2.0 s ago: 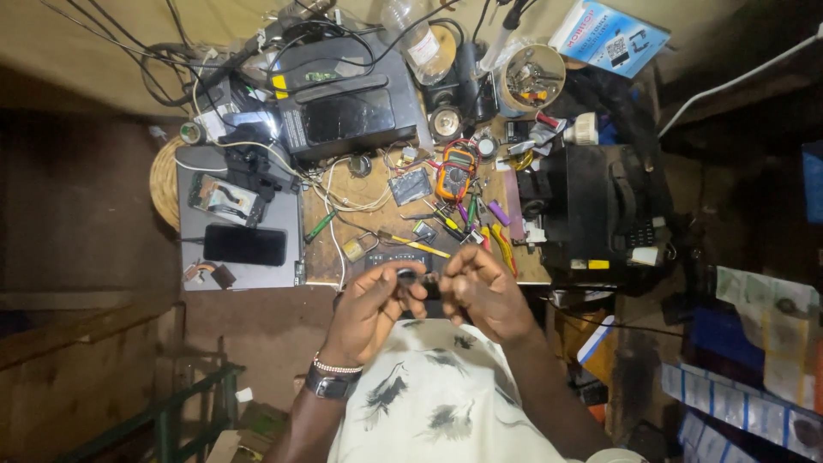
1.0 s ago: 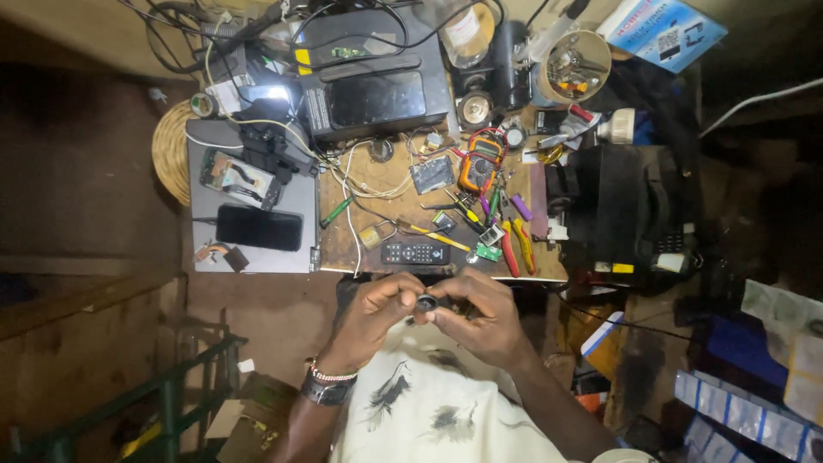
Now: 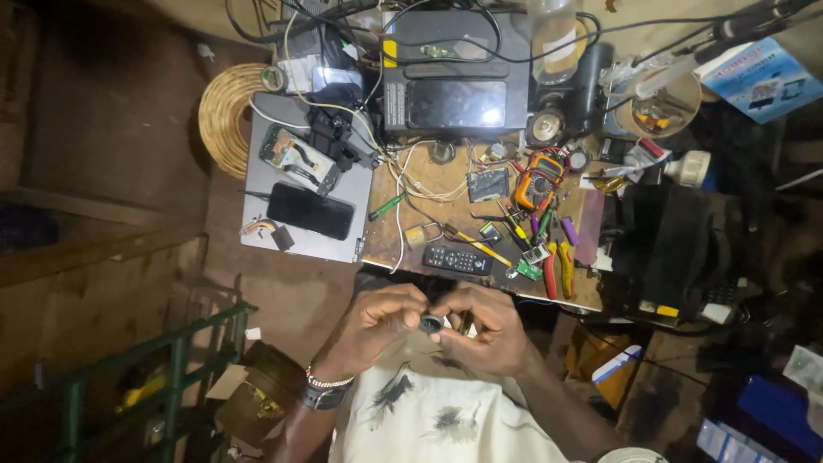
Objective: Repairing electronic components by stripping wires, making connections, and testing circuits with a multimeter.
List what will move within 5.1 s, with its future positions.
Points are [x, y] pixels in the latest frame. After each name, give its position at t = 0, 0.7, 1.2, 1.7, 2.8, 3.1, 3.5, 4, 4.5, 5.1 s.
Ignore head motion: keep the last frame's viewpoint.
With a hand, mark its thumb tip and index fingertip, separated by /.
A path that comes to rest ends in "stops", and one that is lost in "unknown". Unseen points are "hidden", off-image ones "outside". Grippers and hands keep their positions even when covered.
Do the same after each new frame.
small black round connector: [431, 323] [437, 317] [447, 318] [453, 306] [457, 319] [468, 327] [485, 336] [487, 341] [477, 344] [441, 318]
left hand: [416, 313]/[434, 324] [425, 312]/[446, 309] [438, 312]/[437, 326] [438, 296]/[434, 316] [446, 321]/[445, 337] [454, 325]/[453, 335] [472, 330]/[474, 334] [475, 335]/[477, 336] [464, 339]/[463, 345] [427, 319]/[427, 320]
right hand: [424, 333]/[432, 312] [435, 327]/[440, 305] [442, 327]/[447, 306] [442, 321]/[445, 294] [454, 335]/[459, 316] [462, 345]/[471, 319] [474, 358]/[492, 331] [477, 361]/[493, 335] [466, 368]/[484, 339] [440, 332]/[446, 305]

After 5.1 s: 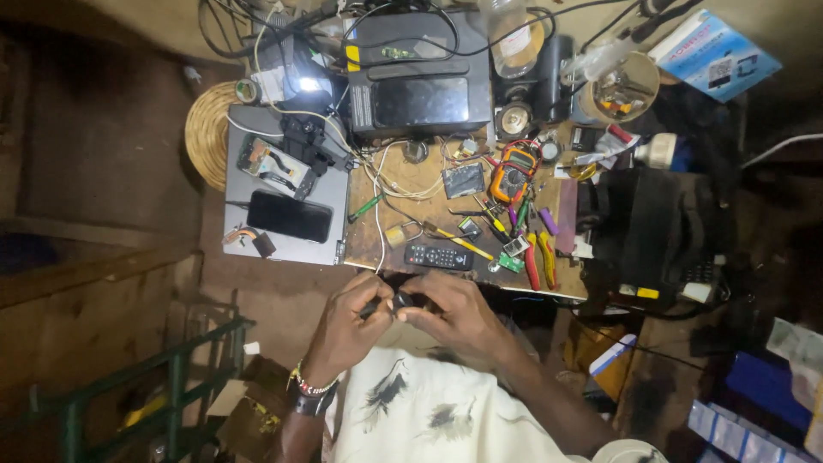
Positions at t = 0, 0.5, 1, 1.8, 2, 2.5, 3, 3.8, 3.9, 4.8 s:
small black round connector: [400, 301] [394, 294] [333, 281] [330, 267] [337, 261] [341, 243] [354, 218] [339, 205] [339, 203] [369, 231]
small solder wire spool: [414, 150] [414, 150] [414, 150] [414, 150] [414, 150] [414, 150] [414, 150] [422, 152] [418, 157] [392, 233]
left hand: [388, 304]/[389, 305] [390, 290]/[386, 297] [345, 279]/[343, 285] [332, 271]/[320, 265] [338, 265]/[328, 259] [342, 248]/[333, 239] [353, 221]/[348, 214] [342, 203]/[336, 199] [343, 206]/[342, 196] [378, 235]/[387, 213]
right hand: [396, 313]/[403, 288] [389, 307]/[396, 287] [400, 260]/[403, 258] [460, 226]/[467, 217] [465, 228]/[468, 215] [469, 219]/[472, 214] [451, 186]/[453, 180] [416, 164]/[424, 154] [423, 171]/[425, 155] [417, 242]/[416, 208]

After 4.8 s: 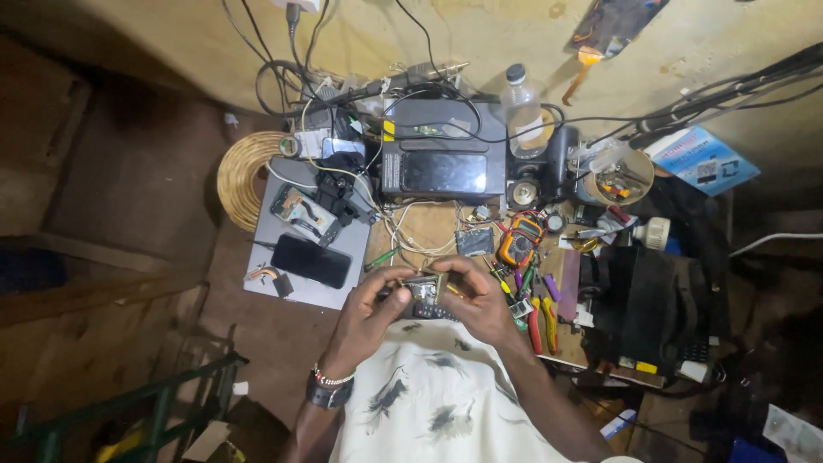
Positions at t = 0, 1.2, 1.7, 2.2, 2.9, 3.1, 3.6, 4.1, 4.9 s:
small black round connector: [400, 283] [419, 269] [419, 273] [411, 283] hidden hidden hidden hidden hidden
small solder wire spool: [426, 288] [456, 272] [461, 283] [453, 307] [450, 332] [445, 337] [440, 366] [407, 307] [451, 225]
short piece of solder wire: hidden hidden hidden hidden hidden hidden hidden [484, 294] [563, 364]
left hand: [410, 288]/[416, 268] [417, 273]/[424, 289] [418, 276]/[425, 292] [410, 282]/[414, 305] [427, 311]/[424, 315] [429, 315]/[423, 316] [426, 321]/[414, 309] [399, 288]/[389, 291] [436, 222]/[435, 226]
right hand: [436, 295]/[437, 265] [461, 269]/[447, 258] [455, 273]/[440, 259] [456, 273]/[437, 269] [437, 316]/[432, 267] [443, 309]/[431, 271] [438, 316]/[429, 304] [503, 279]/[492, 273] [608, 377]/[608, 368]

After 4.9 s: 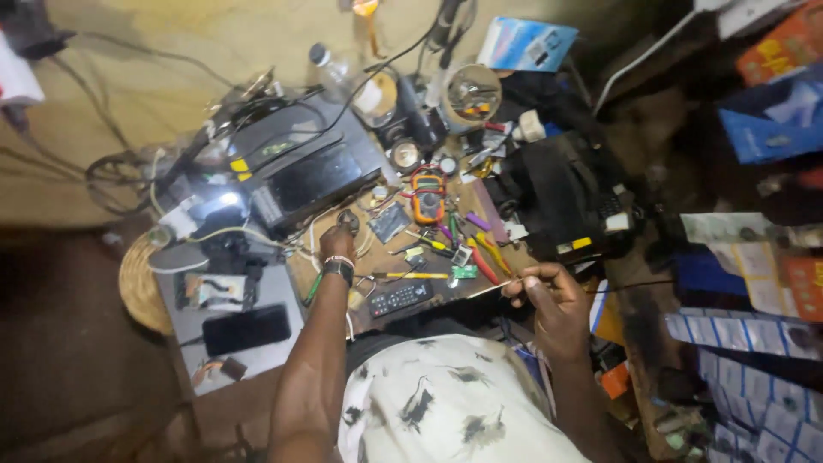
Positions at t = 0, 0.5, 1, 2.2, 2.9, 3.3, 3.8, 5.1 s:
small black round connector: hidden hidden hidden [449, 283] [446, 284] [440, 287] [437, 287] [431, 320]
short piece of solder wire: [489, 289] [501, 289] [484, 276] [461, 284] hidden hidden hidden [445, 307]
left hand: [347, 225]/[349, 228] [347, 244]/[351, 245] [428, 295]/[432, 266] [458, 288]/[442, 287] [456, 285]/[441, 280] [438, 293]/[436, 286] [442, 292]/[431, 287] [434, 317]/[423, 313]
right hand: [527, 277]/[525, 270] [532, 274]/[526, 268] [495, 271]/[487, 267] [463, 279]/[456, 274] [459, 280]/[451, 278] [452, 290]/[450, 286] [453, 286]/[450, 274] [455, 296]/[450, 292]

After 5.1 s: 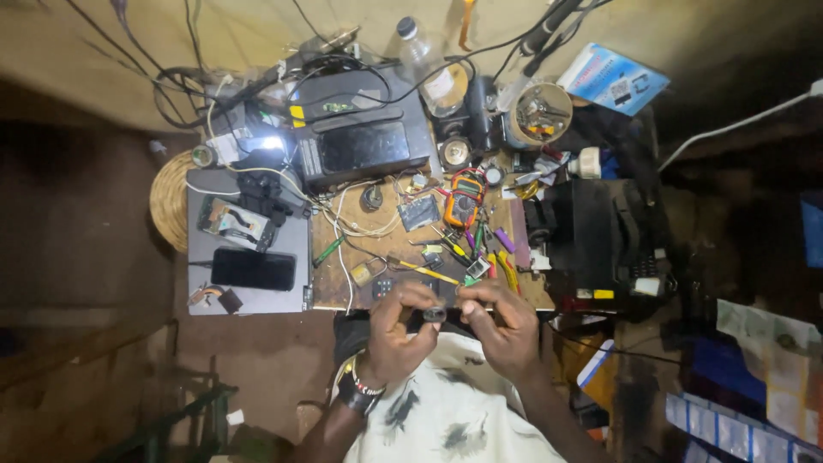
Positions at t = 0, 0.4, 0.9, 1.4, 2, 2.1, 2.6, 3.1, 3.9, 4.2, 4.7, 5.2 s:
small black round connector: [435, 315] [421, 321] [374, 300] [352, 305] [292, 308] [284, 311] [300, 305] [350, 295] [391, 298] [356, 325] [335, 329] [339, 315]
short piece of solder wire: [453, 307] [457, 308] [477, 266] hidden hidden hidden hidden hidden hidden hidden hidden hidden
orange multimeter: [464, 201] [464, 201] [464, 201] [464, 201] [464, 201] [464, 201] [464, 201] [464, 201] [464, 201] [464, 201] [480, 198] [484, 195]
flat red and pink box: [519, 233] [519, 233] [519, 233] [519, 233] [519, 233] [519, 233] [519, 233] [519, 233] [560, 229] [552, 233] stops
left hand: [439, 313]/[429, 306] [429, 319]/[421, 314] [380, 299]/[368, 294] [358, 308]/[341, 304] [304, 310]/[283, 309] [297, 313]/[275, 312] [307, 310]/[290, 309] [358, 298]/[343, 296] [401, 302]/[386, 300] [365, 325]/[352, 326] [345, 333]/[329, 330] [348, 319]/[333, 315]
right hand: [467, 300]/[463, 294] [476, 296]/[470, 287] [489, 255]/[485, 249] [472, 283]/[472, 277] [460, 274]/[457, 266] [457, 274]/[453, 267] [466, 273]/[464, 262] [487, 270]/[481, 261] [514, 267]/[506, 258] [487, 241]/[484, 234] [496, 200]/[488, 211] [507, 197]/[494, 210]

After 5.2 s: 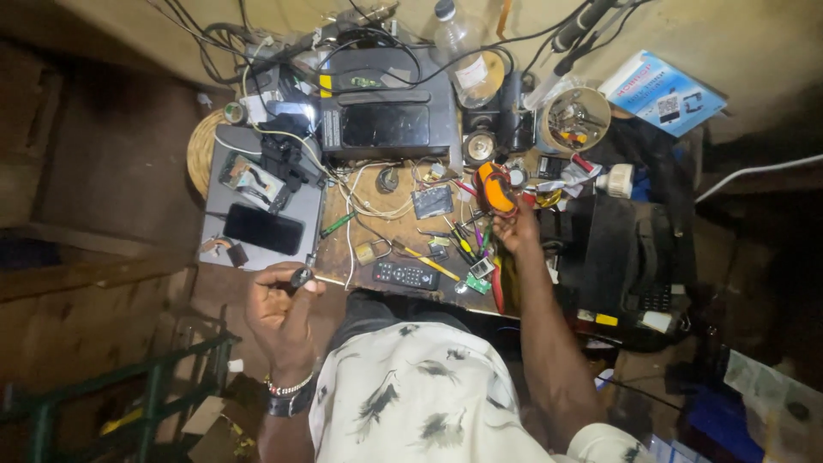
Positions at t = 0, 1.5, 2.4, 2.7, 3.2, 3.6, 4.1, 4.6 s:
small black round connector: [302, 277] [303, 289] [302, 282] [306, 280] [323, 274] [317, 285] [325, 270] [340, 264]
orange multimeter: [495, 189] [471, 190] stops
yellow and black screwdriver: [463, 243] [463, 243] [461, 241] [467, 242] [514, 228] [563, 137] [581, 98] [581, 98]
red-handled cutters: [498, 287] [498, 287] [498, 287] [498, 287] [498, 287] [498, 287] [498, 287] [490, 269]
left hand: [311, 282]/[296, 275] [314, 293]/[298, 288] [314, 287]/[296, 281] [318, 284]/[300, 279] [330, 278]/[312, 273] [327, 290]/[310, 286] [337, 274]/[320, 269] [347, 269]/[333, 262]
right hand: [517, 194]/[502, 205] [480, 229]/[474, 222] [463, 254]/[464, 243] [469, 251]/[468, 239] [508, 235]/[512, 222] [584, 136]/[580, 137] [517, 246]/[518, 241] [488, 272]/[491, 275]

